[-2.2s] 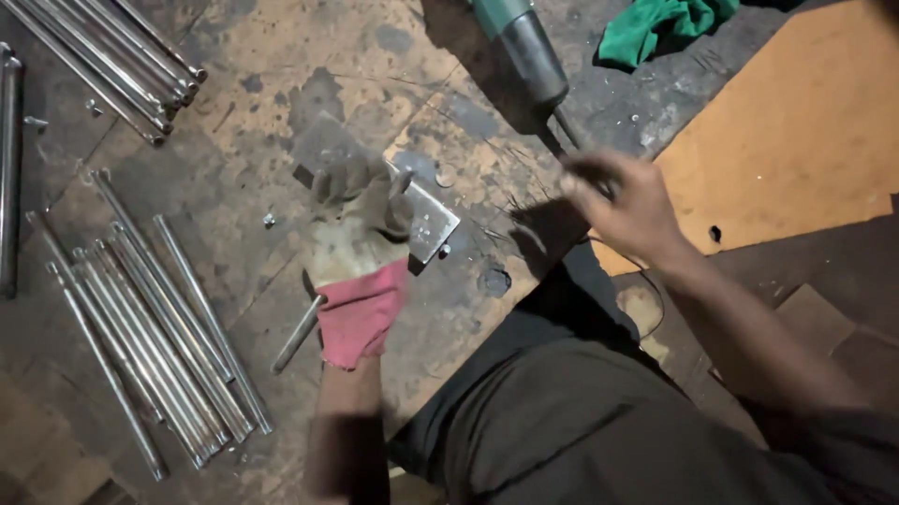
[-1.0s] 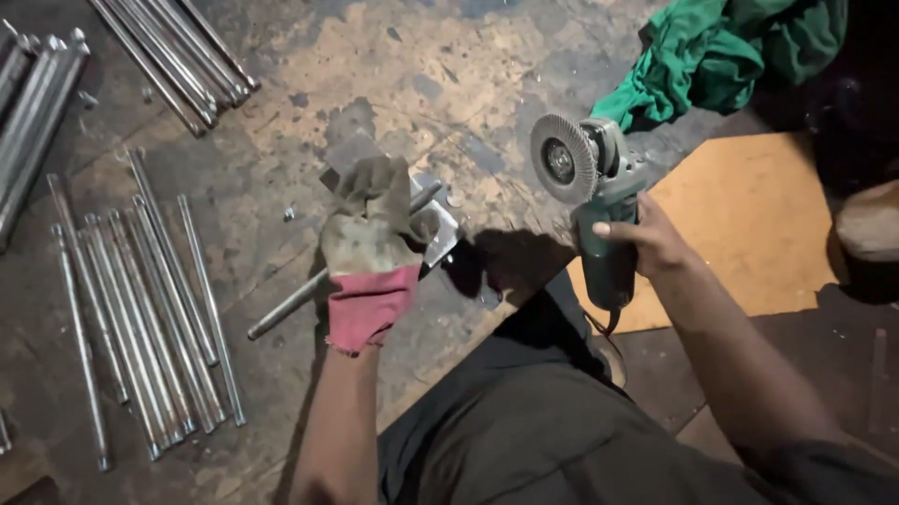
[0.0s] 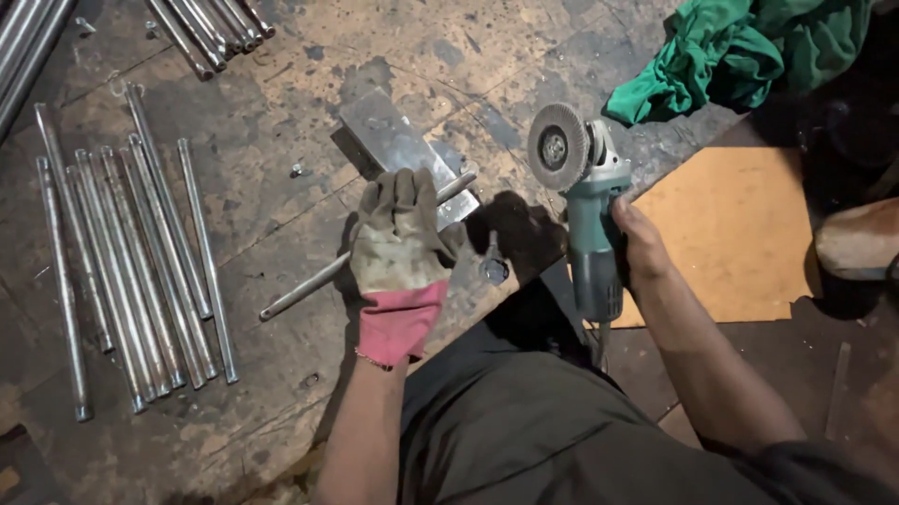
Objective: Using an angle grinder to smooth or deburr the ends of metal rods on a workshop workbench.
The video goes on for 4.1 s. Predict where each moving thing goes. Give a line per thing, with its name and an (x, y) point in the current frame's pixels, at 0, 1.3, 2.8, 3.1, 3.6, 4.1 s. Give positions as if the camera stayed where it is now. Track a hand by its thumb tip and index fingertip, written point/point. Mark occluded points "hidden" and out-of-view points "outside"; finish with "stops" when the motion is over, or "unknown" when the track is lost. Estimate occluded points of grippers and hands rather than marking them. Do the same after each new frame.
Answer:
teal and gray angle grinder: (593, 205) (580, 186) (580, 188) (576, 186) (567, 166) (546, 154)
steel rod: (369, 245) (349, 239) (364, 228) (362, 227) (347, 217) (341, 219)
left hand: (453, 225)/(423, 172) (420, 162)/(424, 153) (440, 171)/(437, 153) (430, 186)/(426, 170) (421, 183)/(410, 152) (410, 159)/(406, 146)
right hand: (621, 200)/(580, 204) (573, 208)/(566, 183) (574, 216)/(569, 187) (569, 214)/(567, 181) (556, 194)/(552, 146) (542, 186)/(534, 149)

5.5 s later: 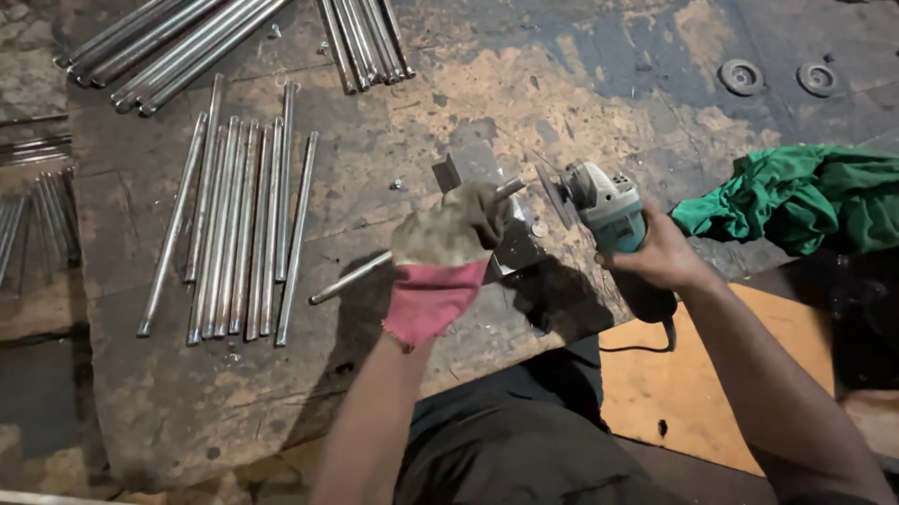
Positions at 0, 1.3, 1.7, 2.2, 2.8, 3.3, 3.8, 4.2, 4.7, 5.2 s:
teal and gray angle grinder: (618, 231) (675, 175) (663, 188) (651, 225) (675, 225) (663, 237) (657, 248) (656, 252) (655, 243) (649, 253)
steel rod: (417, 241) (429, 239) (430, 241) (431, 276) (440, 272) (451, 289) (445, 284) (437, 282) (432, 281) (437, 289)
left hand: (476, 213)/(473, 200) (498, 199)/(491, 203) (505, 208)/(492, 214) (504, 248)/(496, 245) (516, 254)/(517, 250) (527, 274)/(515, 293) (513, 262)/(512, 260) (510, 254)/(500, 263) (499, 263)/(493, 269) (501, 268)/(501, 262)
right hand: (600, 260)/(612, 208) (656, 237)/(687, 140) (647, 248)/(677, 157) (642, 282)/(663, 192) (652, 283)/(683, 192) (642, 291)/(676, 210) (641, 301)/(675, 204) (635, 305)/(673, 209) (638, 297)/(675, 206) (631, 308)/(664, 211)

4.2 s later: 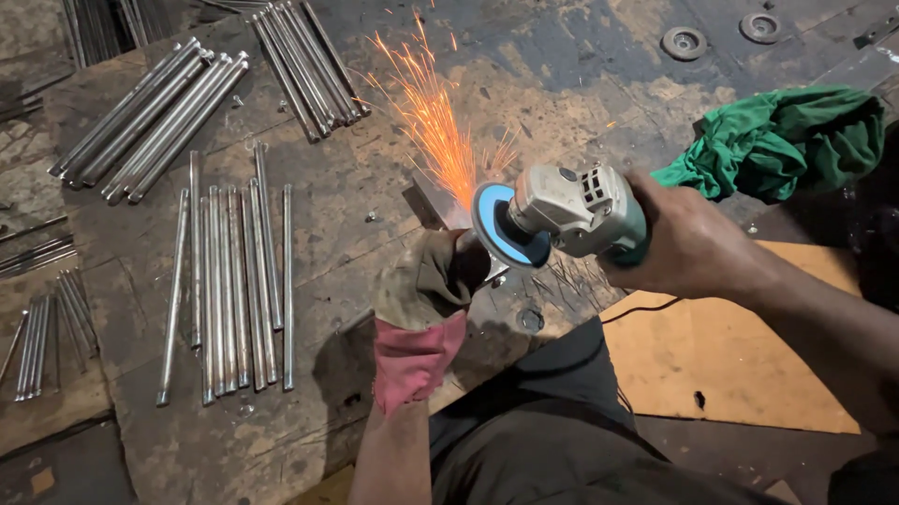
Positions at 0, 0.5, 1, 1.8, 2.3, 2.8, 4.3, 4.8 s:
teal and gray angle grinder: (607, 216) (604, 210) (602, 219) (602, 222) (610, 209) (601, 224) (599, 229) (597, 235)
left hand: (469, 244)/(462, 254) (466, 257)/(462, 264) (461, 257)/(460, 251) (473, 252)/(461, 259) (427, 272)/(444, 238) (425, 280)/(442, 241) (450, 270)/(440, 242) (448, 272)/(439, 241)
right hand: (601, 269)/(610, 175) (604, 262)/(613, 172) (601, 273)/(605, 179) (598, 270)/(603, 188) (607, 263)/(619, 178) (602, 275)/(608, 191) (595, 276)/(605, 201) (597, 283)/(606, 205)

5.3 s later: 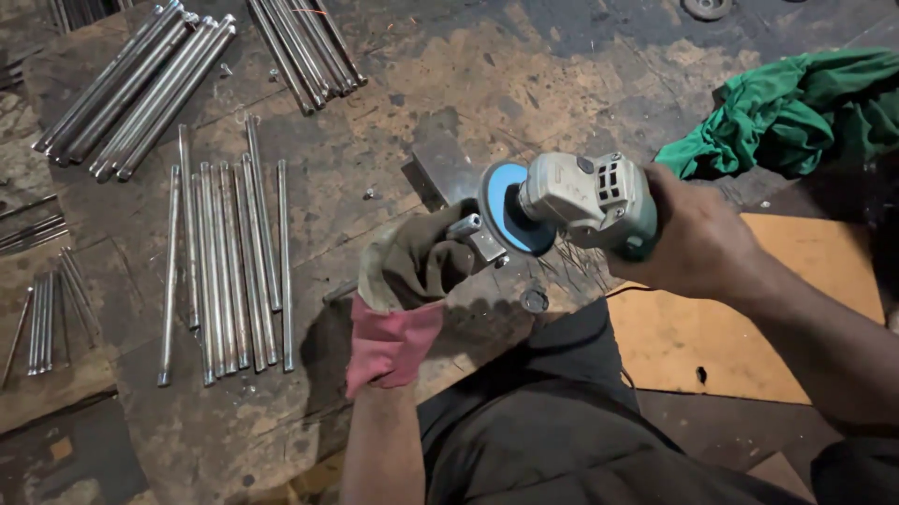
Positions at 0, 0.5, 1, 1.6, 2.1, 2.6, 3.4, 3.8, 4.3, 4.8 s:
teal and gray angle grinder: (615, 208) (613, 221) (615, 240) (623, 235) (607, 243) (600, 244) (604, 249) (598, 253) (596, 257) (593, 258)
steel rod: (402, 260) (401, 262) (391, 261) (386, 268) (380, 273) (376, 274) (390, 272) (396, 276) (390, 278) (384, 276)
left hand: (458, 254)/(456, 225) (461, 252)/(456, 209) (459, 254)/(456, 210) (455, 250)/(446, 220) (450, 256)/(443, 219) (450, 253)/(441, 225) (455, 252)/(454, 222) (460, 278)/(429, 240) (459, 272)/(445, 236) (454, 269)/(414, 243)
right hand: (610, 258)/(629, 179) (608, 272)/(622, 187) (605, 285)/(623, 203) (613, 293)/(633, 206) (597, 296)/(610, 223) (589, 295)/(602, 229) (599, 301)/(615, 227) (598, 307)/(605, 230) (592, 312)/(602, 227) (590, 313)/(598, 234)

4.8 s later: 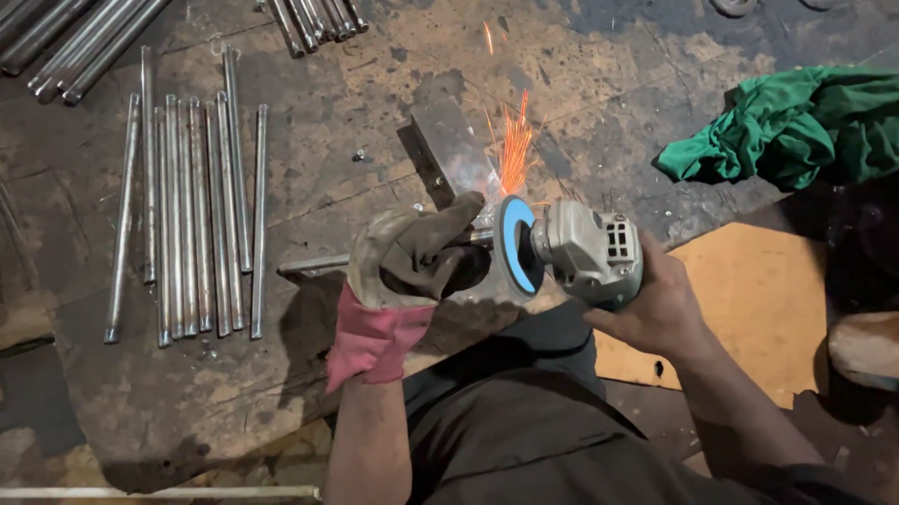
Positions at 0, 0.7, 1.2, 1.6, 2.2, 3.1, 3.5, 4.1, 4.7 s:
left hand: (463, 253)/(426, 221) (448, 249)/(450, 218) (466, 249)/(472, 211) (470, 246)/(475, 212) (462, 264)/(450, 224) (469, 269)/(461, 228) (468, 278)/(417, 231) (435, 283)/(417, 234) (460, 274)/(441, 237)

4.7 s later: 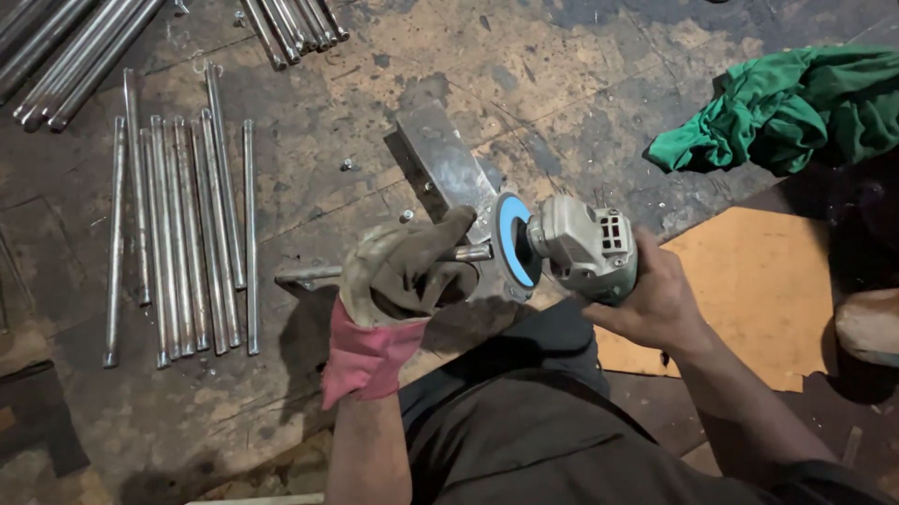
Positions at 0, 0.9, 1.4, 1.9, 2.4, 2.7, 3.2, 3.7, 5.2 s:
teal and gray angle grinder: (593, 252) (585, 258) (587, 250) (580, 253) (584, 258) (595, 254) (604, 241) (615, 232) (606, 230)
steel rod: (384, 265) (386, 265) (384, 254) (378, 261) (381, 263) (379, 265) (362, 259) (374, 249) (366, 262)
left hand: (447, 274)/(424, 239) (382, 270)/(412, 233) (368, 262)/(399, 231) (391, 259)/(408, 227) (415, 274)/(417, 234) (457, 262)/(454, 220) (445, 253)/(418, 222) (460, 245)/(414, 217) (450, 251)/(421, 235)
right hand: (579, 304)/(605, 235) (577, 310)/(606, 225) (586, 304)/(613, 226) (574, 305)/(599, 228) (577, 309)/(602, 224) (582, 310)/(607, 223) (587, 291)/(609, 222) (588, 281)/(609, 225) (585, 278)/(610, 212)

